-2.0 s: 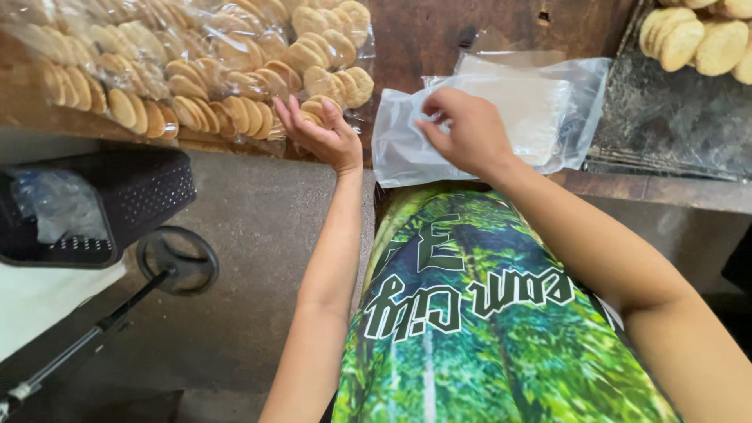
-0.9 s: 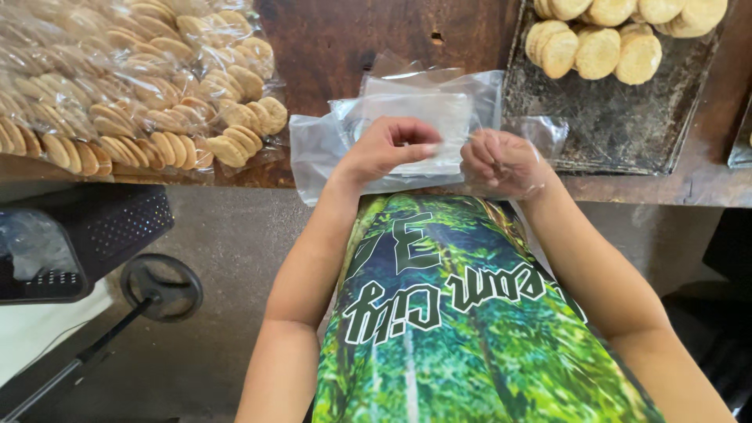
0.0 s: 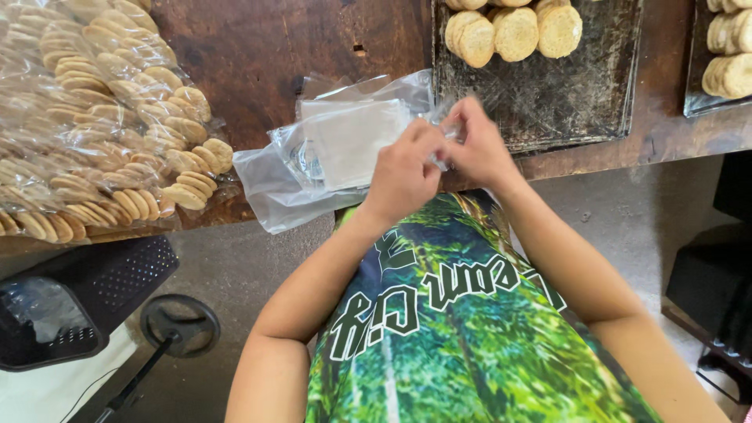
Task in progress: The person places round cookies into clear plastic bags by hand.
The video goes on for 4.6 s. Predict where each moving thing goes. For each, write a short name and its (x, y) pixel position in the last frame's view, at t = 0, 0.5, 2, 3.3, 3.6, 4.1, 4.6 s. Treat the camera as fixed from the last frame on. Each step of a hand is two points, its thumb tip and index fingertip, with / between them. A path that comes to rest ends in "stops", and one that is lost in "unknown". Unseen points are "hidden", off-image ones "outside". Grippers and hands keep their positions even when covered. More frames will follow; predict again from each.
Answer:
small clear plastic bag: (439, 132) (375, 123) (402, 90) (387, 131) (381, 149) outside hidden
stack of round cookies: (559, 29) (563, 32) (432, 136) (380, 143) (374, 157) outside hidden
left hand: (428, 158)/(429, 154) (355, 150)/(363, 119) (416, 158)/(422, 105) (370, 150)/(373, 110) (382, 141)/(380, 132) outside unknown
right hand: (440, 134)/(457, 121) (565, 39)/(597, 11) (419, 140)/(441, 105) (428, 110)/(456, 123) (405, 127)/(423, 122) (424, 106)/(432, 94) (415, 135)/(422, 123)

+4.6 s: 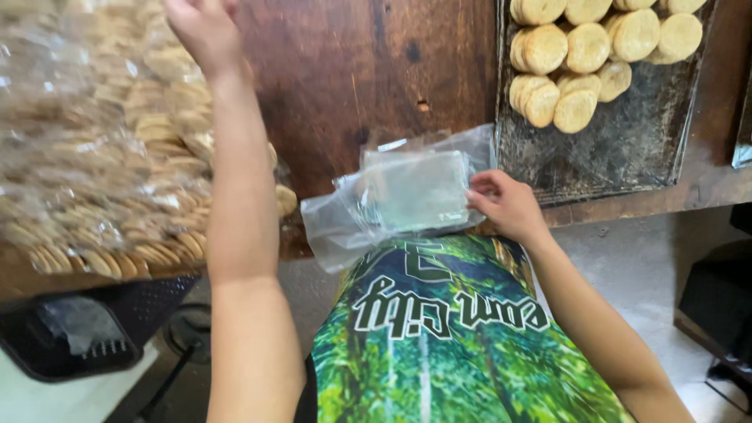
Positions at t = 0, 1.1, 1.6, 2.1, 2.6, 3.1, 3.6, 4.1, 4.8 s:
small clear plastic bag: (423, 190) (500, 234) (446, 206) (487, 173) (439, 192) (438, 194) (443, 191) (432, 188) (474, 162)
stack of round cookies: (575, 108) (575, 108) (575, 108) (575, 108) (563, 114) (557, 124) (557, 143) (524, 141) (495, 189)
single round cookie: hidden hidden hidden hidden hidden (523, 132) (504, 139) (498, 147) hidden
right hand: (469, 196)/(474, 184) (491, 213)/(497, 233) (541, 165)/(545, 159) (489, 201)/(508, 201) (558, 122)/(596, 81) (542, 129)/(576, 96) (536, 143)/(556, 136) (508, 142)/(527, 135) (482, 189)/(499, 154)

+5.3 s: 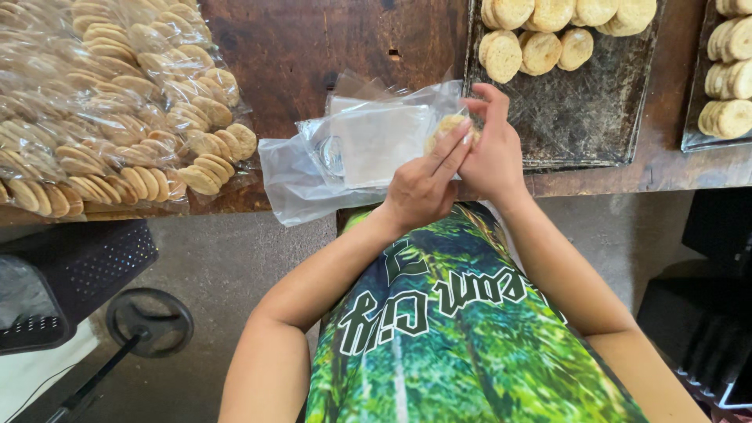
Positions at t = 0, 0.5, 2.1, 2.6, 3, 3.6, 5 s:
small clear plastic bag: (447, 127) (437, 113) hidden hidden hidden hidden hidden
stack of round cookies: (450, 133) (439, 115) hidden hidden hidden hidden hidden
small clear plastic bag: hidden hidden (397, 144) (405, 140) (423, 131) (455, 141) (428, 128)
left hand: (446, 176)/(466, 133) (434, 143)/(434, 75) unknown
right hand: (457, 127)/(485, 86) (456, 159)/(449, 129) (415, 157)/(434, 157) (427, 153)/(453, 151) (448, 130)/(465, 106) (469, 130)/(462, 136) (511, 106)/(519, 93)

